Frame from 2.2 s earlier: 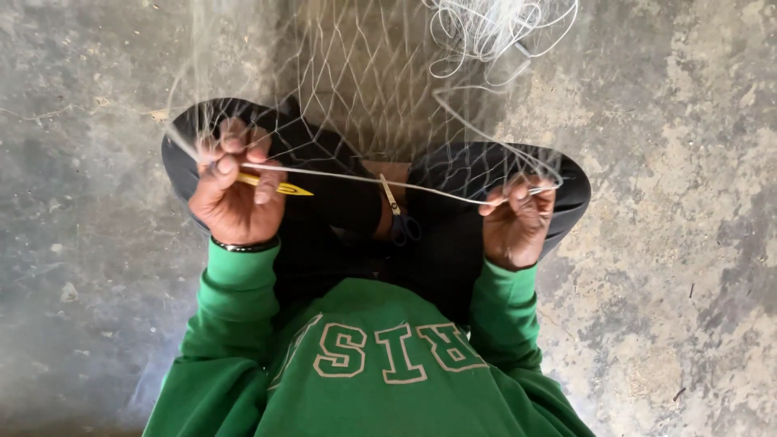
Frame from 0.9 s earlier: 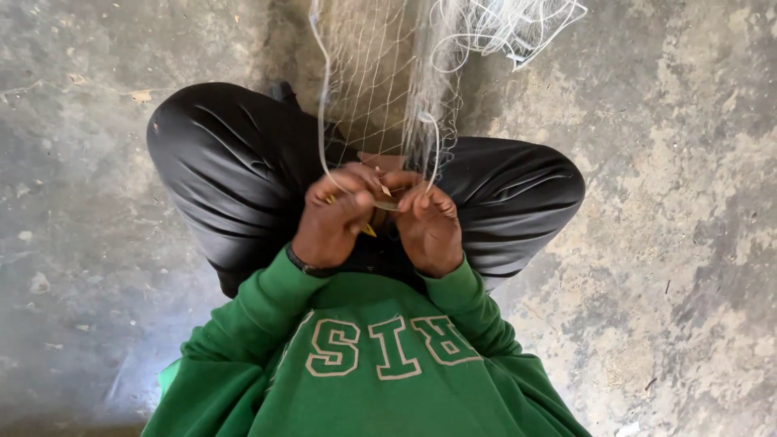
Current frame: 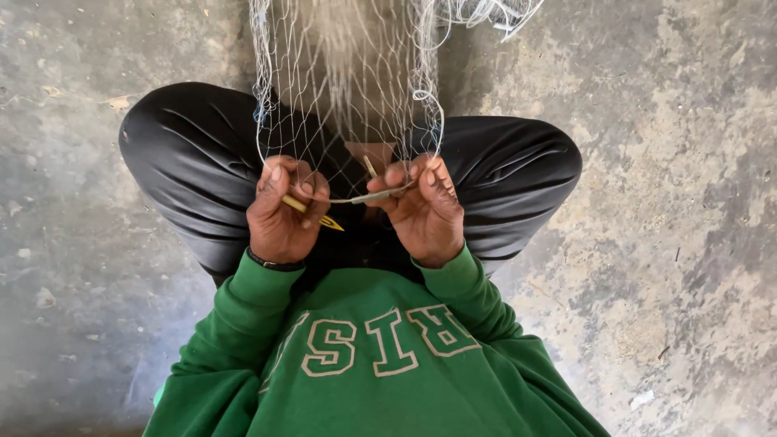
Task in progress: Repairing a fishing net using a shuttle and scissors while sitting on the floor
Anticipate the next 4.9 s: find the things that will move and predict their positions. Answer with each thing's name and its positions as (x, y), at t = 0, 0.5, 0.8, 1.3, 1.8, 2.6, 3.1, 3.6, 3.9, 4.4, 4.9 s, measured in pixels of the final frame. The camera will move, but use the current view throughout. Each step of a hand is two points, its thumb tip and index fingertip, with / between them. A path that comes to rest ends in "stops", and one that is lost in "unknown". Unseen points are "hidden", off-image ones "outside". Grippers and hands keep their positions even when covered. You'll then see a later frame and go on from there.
white fishing net: (350, 97) (338, 67) (369, 75) (331, 68) (370, 72) (330, 76) (364, 71) (362, 62) (359, 58) (412, 66) (385, 66)
yellow netting shuttle: (312, 212) (211, 157) (254, 200) (288, 211) (348, 219) (124, 162) (225, 199) (275, 206) (364, 215) (356, 204) (355, 217)
left hand: (277, 172)/(289, 167) (140, 131)/(156, 135) (191, 145)/(236, 144) (247, 160)/(274, 167) (369, 205)/(365, 197) (29, 140)/(48, 142) (162, 148)/(190, 143) (231, 155)/(246, 154) (372, 180)/(373, 168) (377, 173)/(368, 143) (364, 182)/(358, 181)
right hand: (431, 176)/(417, 172) (573, 154)/(551, 163) (602, 133)/(583, 136) (567, 128)/(541, 113) (422, 174)/(385, 159) (548, 162)/(515, 191) (609, 139)/(573, 161) (600, 128)/(569, 120) (430, 171)/(394, 160) (456, 196)/(445, 199) (466, 153)/(439, 143)

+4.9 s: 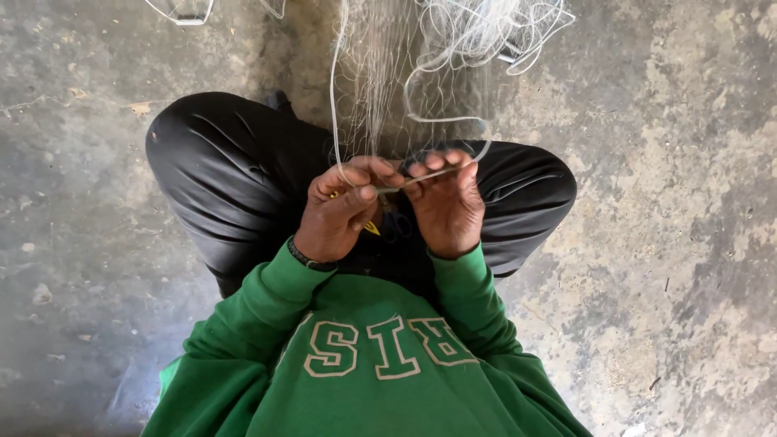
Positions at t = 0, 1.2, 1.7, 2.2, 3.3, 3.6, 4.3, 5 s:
white fishing net: (401, 85) (373, 97) (367, 106) (347, 96) (358, 99) (377, 79) (384, 84) (365, 94)
yellow netting shuttle: (364, 222) (210, 206) (227, 221) (301, 273) (199, 224) (220, 222) (343, 224) (241, 220)
left hand: (375, 190)/(370, 188) (148, 167)/(161, 166) (160, 170)/(184, 166) (267, 198)/(300, 208) (131, 174)/(163, 172) (158, 182)/(190, 178) (324, 185)/(341, 182) (186, 181)/(211, 180)
right hand: (470, 169)/(445, 159) (630, 174)/(596, 183) (630, 168)/(595, 175) (416, 111)/(374, 107) (565, 149)/(545, 150) (600, 124)/(578, 118) (467, 170)/(447, 186) (626, 163)/(600, 171)

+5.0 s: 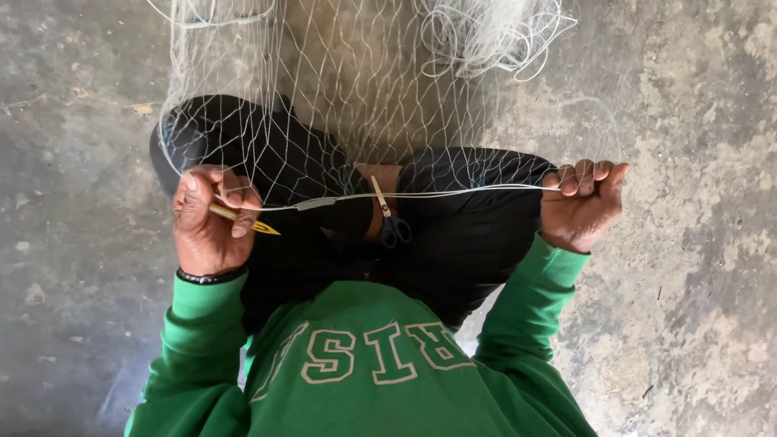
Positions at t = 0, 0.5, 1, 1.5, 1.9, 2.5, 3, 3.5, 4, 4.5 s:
white fishing net: (370, 97) (351, 80) (384, 94) (383, 98) (400, 112) (408, 90) (376, 103) (390, 96) (406, 86) (395, 86)
yellow netting shuttle: (244, 220) (338, 228) (291, 180) (258, 225) (272, 226) (375, 231) (268, 196) (271, 210) (296, 222) (373, 234)
left hand: (191, 179)/(215, 179) (320, 184)/(336, 183) (244, 132)/(279, 141) (216, 179)/(238, 184) (226, 181)/(250, 179) (368, 191)/(377, 190) (217, 154)/(236, 167) (231, 165)/(248, 177) (259, 177)/(283, 182) (380, 187)/(390, 182)
right hand: (623, 170)/(598, 177) (457, 166)/(445, 158) (533, 183)/(512, 197) (588, 178)/(565, 187) (578, 173)/(558, 181) (452, 183)/(417, 192) (527, 186)/(497, 206) (579, 184)/(550, 201) (587, 171)/(561, 173) (407, 206)/(400, 175)

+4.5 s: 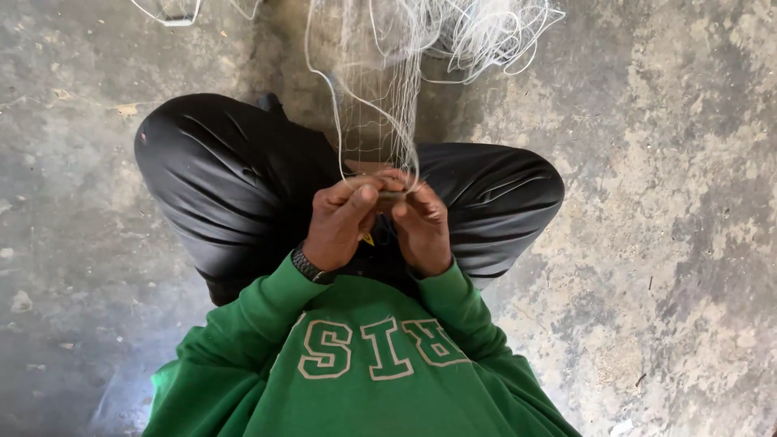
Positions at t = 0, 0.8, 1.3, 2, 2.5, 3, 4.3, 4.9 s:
white fishing net: (382, 85) (359, 90) (384, 88) (344, 84) (359, 92) (347, 96) (373, 95) (367, 102)
yellow netting shuttle: (364, 234) (216, 170) (255, 215) (299, 238) (340, 234) (191, 175) (283, 186) (237, 221)
left hand: (369, 187)/(380, 182) (144, 122)/(175, 139) (236, 175)/(232, 169) (281, 203)/(280, 190) (331, 194)/(338, 187) (100, 137)/(108, 143) (239, 141)/(266, 144) (195, 184)/(197, 171)
right hand: (397, 205)/(390, 174) (511, 185)/(509, 177) (556, 171)/(553, 162) (520, 161)/(509, 145) (424, 190)/(402, 205) (605, 203)/(581, 227) (508, 186)/(477, 206) (560, 176)/(523, 198)

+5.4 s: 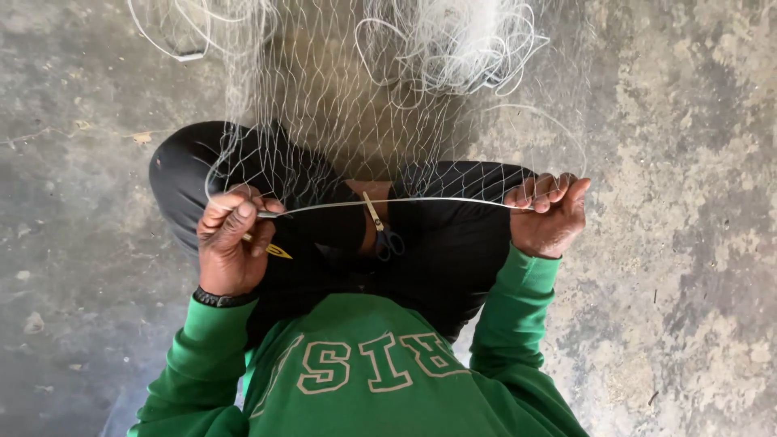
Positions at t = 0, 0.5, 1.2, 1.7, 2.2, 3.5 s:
white fishing net: (382, 103) (393, 90) (368, 110) (372, 114) (381, 112) (363, 113)
yellow netting shuttle: (266, 246) (368, 250) (256, 219) (251, 238) (267, 250) (247, 208)
left hand: (246, 206)/(243, 208) (375, 208)/(372, 202) (219, 176)/(233, 184) (221, 195)/(221, 195) (248, 215)/(244, 210) (215, 169)/(221, 180)
right hand: (587, 184)/(553, 200) (431, 194)/(399, 185) (566, 201)/(549, 211) (561, 193)/(546, 201) (583, 182)/(563, 191) (588, 196)/(560, 204)

